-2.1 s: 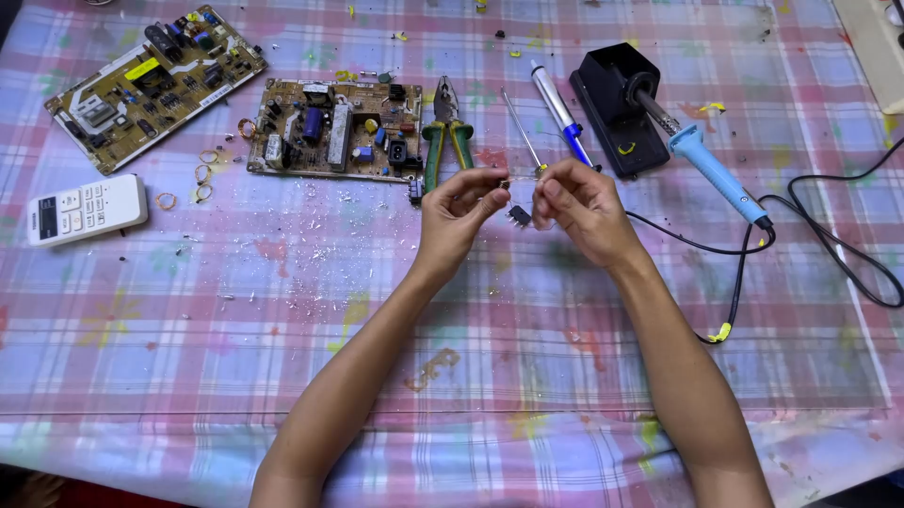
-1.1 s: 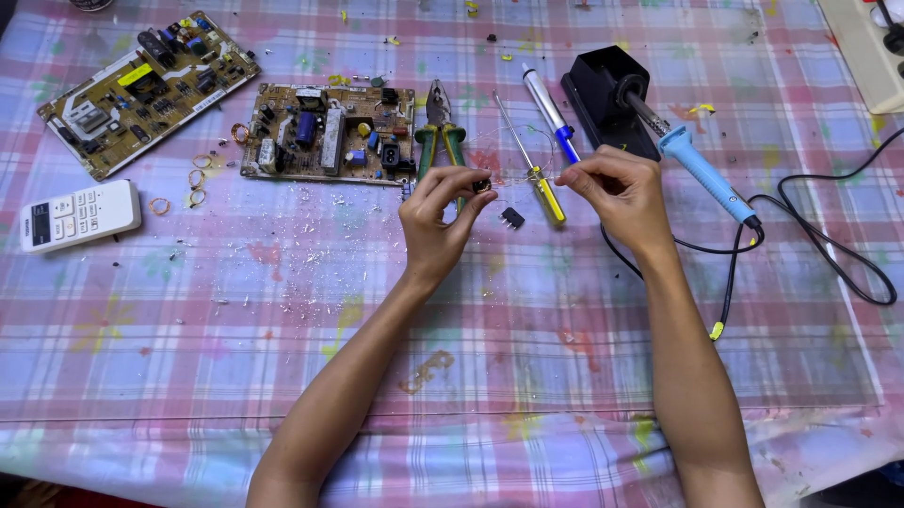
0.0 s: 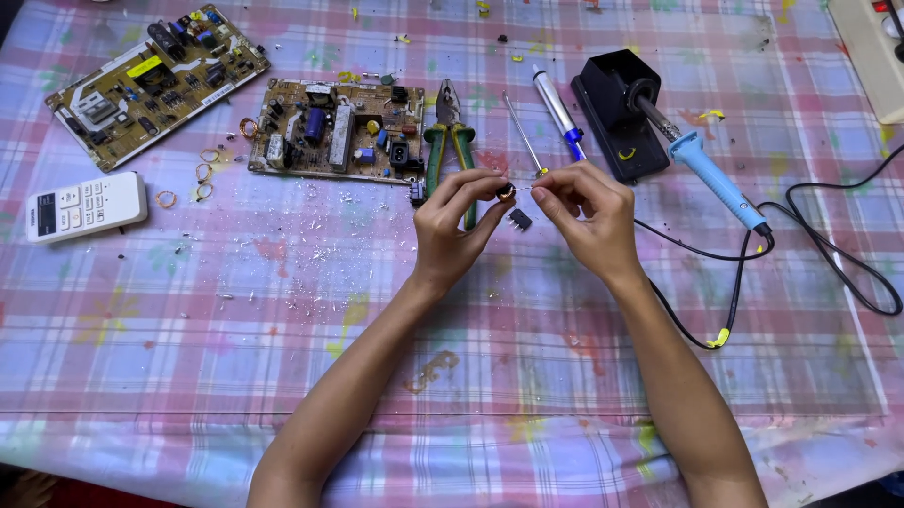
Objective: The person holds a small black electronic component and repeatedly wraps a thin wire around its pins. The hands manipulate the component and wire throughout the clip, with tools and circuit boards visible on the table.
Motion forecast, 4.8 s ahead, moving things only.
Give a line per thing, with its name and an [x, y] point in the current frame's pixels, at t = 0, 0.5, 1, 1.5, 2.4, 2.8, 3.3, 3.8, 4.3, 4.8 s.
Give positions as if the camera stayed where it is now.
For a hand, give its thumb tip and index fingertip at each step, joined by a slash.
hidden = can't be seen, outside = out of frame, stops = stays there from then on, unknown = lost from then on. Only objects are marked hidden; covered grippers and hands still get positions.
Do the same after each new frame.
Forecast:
thin copper wire: [525, 183] [525, 142] [521, 147] [509, 162] [502, 167] [500, 168] [501, 159] [504, 173] [506, 174] [512, 172]
left hand: [512, 196]/[507, 181] [515, 198]/[507, 176] [505, 200]/[512, 196] [496, 191]/[501, 187] [501, 191]/[505, 189] [492, 187]/[496, 183] [492, 186]/[494, 182] [503, 193]/[508, 191] stops
right hand: [534, 186]/[536, 184] [530, 189]/[532, 186] [520, 204]/[515, 207] [521, 201]/[514, 201] [514, 198]/[512, 191] [520, 197]/[518, 196] [524, 198]/[525, 197] [519, 200]/[519, 201] [519, 201]/[518, 203] [520, 195]/[514, 177]

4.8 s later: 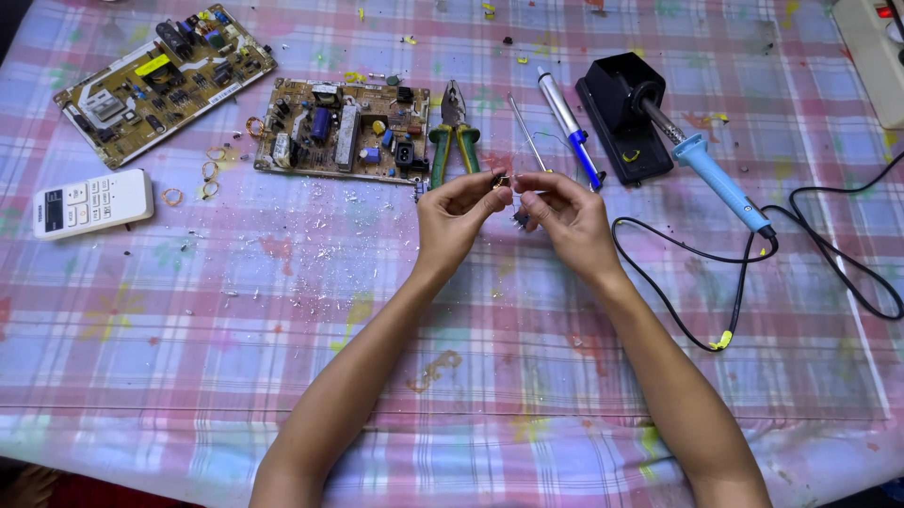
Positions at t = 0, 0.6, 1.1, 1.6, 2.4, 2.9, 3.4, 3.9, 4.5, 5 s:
small black electronic component: [503, 181] [502, 180] [505, 191] [494, 182] [509, 188] [512, 199] [492, 182] [505, 192] [489, 182] [502, 193]
thin copper wire: [517, 172] [526, 177] [535, 175] [523, 170] [525, 182] [518, 176] [510, 144] [506, 160] [496, 146] [501, 139]
left hand: [512, 190]/[502, 167] [511, 192]/[503, 168] [510, 196]/[510, 179] [501, 186]/[502, 171] [518, 199]/[510, 173] [513, 202]/[516, 194] [496, 182]/[495, 178] [503, 190]/[505, 190] [491, 180]/[488, 183] [504, 192]/[500, 192]
right hand: [524, 195]/[519, 177] [547, 183]/[544, 188] [557, 185]/[558, 187] [542, 189]/[541, 170] [534, 189]/[534, 187] [527, 202]/[523, 200] [523, 201]/[522, 189] [519, 199]/[518, 200] [522, 198]/[518, 193] [519, 204]/[516, 208]

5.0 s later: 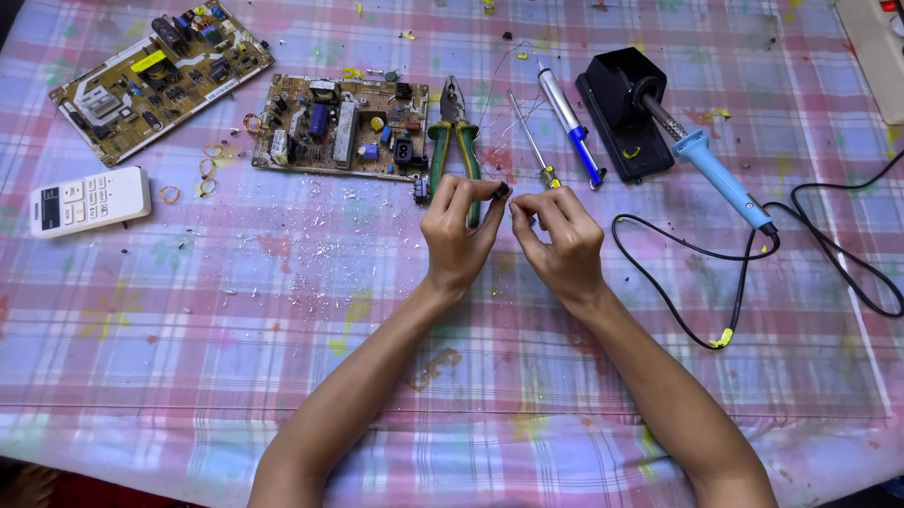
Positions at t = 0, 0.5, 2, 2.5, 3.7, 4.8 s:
small black electronic component: [501, 190] [515, 184] [509, 179] [508, 177] [494, 168] [518, 195]
thin copper wire: [500, 135] [507, 140] [506, 140] [508, 144] [493, 146] [546, 172]
left hand: [504, 189]/[500, 189] [513, 193]/[515, 181] [507, 188]/[505, 177] [504, 189]/[501, 177] [496, 177]/[488, 164] [512, 196]/[523, 177]
right hand: [519, 201]/[515, 205] [529, 195]/[523, 197] [514, 197]/[517, 190] [526, 194]/[523, 182] [532, 188]/[521, 183] [534, 191]/[527, 180]

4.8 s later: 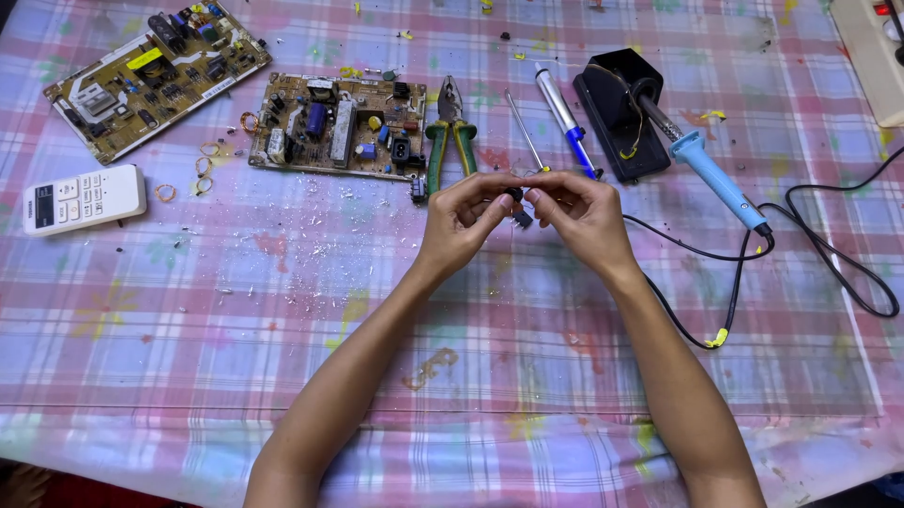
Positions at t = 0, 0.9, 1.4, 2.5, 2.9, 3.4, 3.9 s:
small black electronic component: [516, 195] [525, 198] [521, 196] [524, 199] [503, 179] [496, 169] [500, 172]
thin copper wire: [544, 172] [556, 182] [566, 178] [541, 159] [539, 150] [500, 122] [500, 155]
left hand: [510, 196]/[520, 177] [519, 202]/[524, 185] [514, 200]/[517, 181] [518, 204]/[522, 189] [495, 184]/[499, 170] [489, 177]/[490, 164] [496, 180]/[491, 169]
right hand: [531, 191]/[525, 180] [533, 193]/[528, 187] [548, 175]/[540, 175] [540, 185]/[533, 181] [581, 159]/[582, 152] [538, 182]/[532, 152] [522, 198]/[516, 188]

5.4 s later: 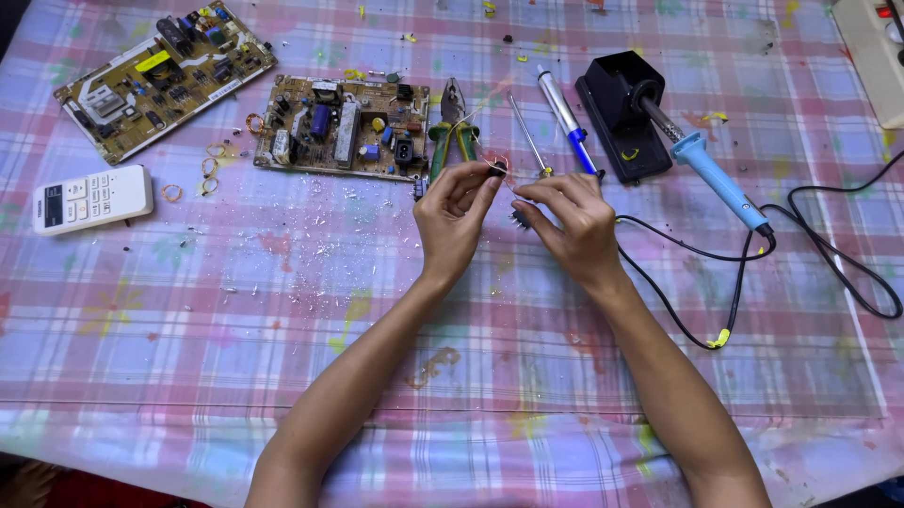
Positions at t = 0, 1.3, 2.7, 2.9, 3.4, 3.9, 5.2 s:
small black electronic component: [499, 168] [517, 181] [526, 196] [526, 201] [528, 197] [535, 195] [527, 194]
thin copper wire: [492, 148] [529, 159] [580, 174] [573, 194] [577, 172] [576, 162] [561, 155]
left hand: [495, 180]/[490, 164] [510, 191]/[507, 179] [518, 201]/[522, 184] [519, 206]/[522, 187] [520, 199]/[524, 180] [523, 203]/[532, 199] [519, 206]/[527, 182]
right hand: [517, 196]/[516, 190] [528, 188]/[527, 186] [558, 170]/[555, 173] [537, 185]/[531, 183] [547, 179]/[539, 174] [554, 173]/[546, 170] [574, 168]/[561, 160]

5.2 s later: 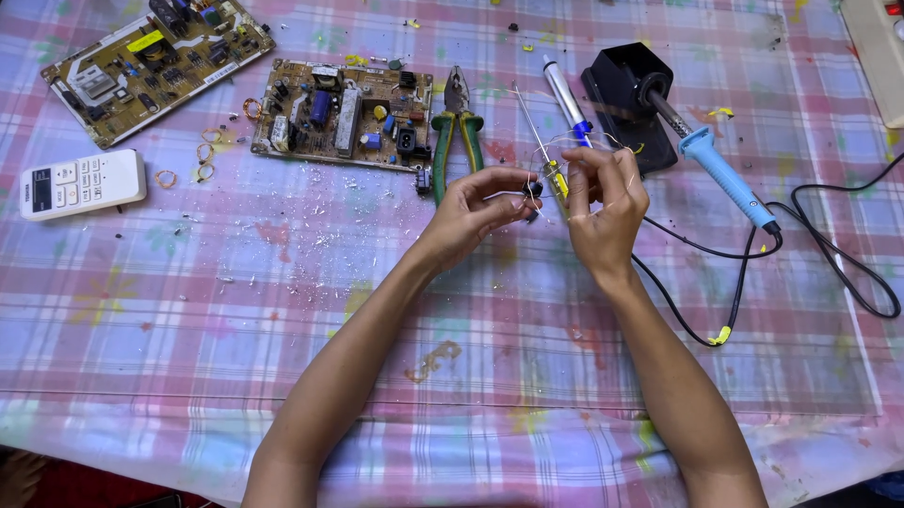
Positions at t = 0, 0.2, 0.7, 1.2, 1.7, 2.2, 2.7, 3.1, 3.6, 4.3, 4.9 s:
small black electronic component: [533, 188] [531, 191] [516, 176] [521, 186] [507, 169] [480, 147] [488, 156] [477, 147] [466, 144] [505, 167] [533, 197]
thin copper wire: [568, 148] [562, 148] [567, 135] [585, 178] [568, 162] [492, 93] [517, 126] [510, 147] [488, 111] [526, 168] [545, 180]
left hand: [524, 200]/[532, 176] [525, 197]/[530, 173] [512, 183]/[512, 162] [519, 192]/[519, 172] [505, 176]/[506, 156] [479, 157]/[472, 139] [488, 166]/[478, 155] [478, 158]/[468, 147] [468, 154]/[458, 143] [507, 174]/[502, 158] [534, 201]/[541, 180]
right hand: [581, 161]/[569, 153] [559, 171]/[547, 166] [562, 175]/[557, 164] [539, 179]/[530, 167] [578, 175]/[587, 146] [532, 192]/[541, 194] [552, 172]/[564, 188] [568, 169]/[566, 182] [564, 180]/[559, 186] [553, 178]/[571, 133] [545, 191]/[537, 176]

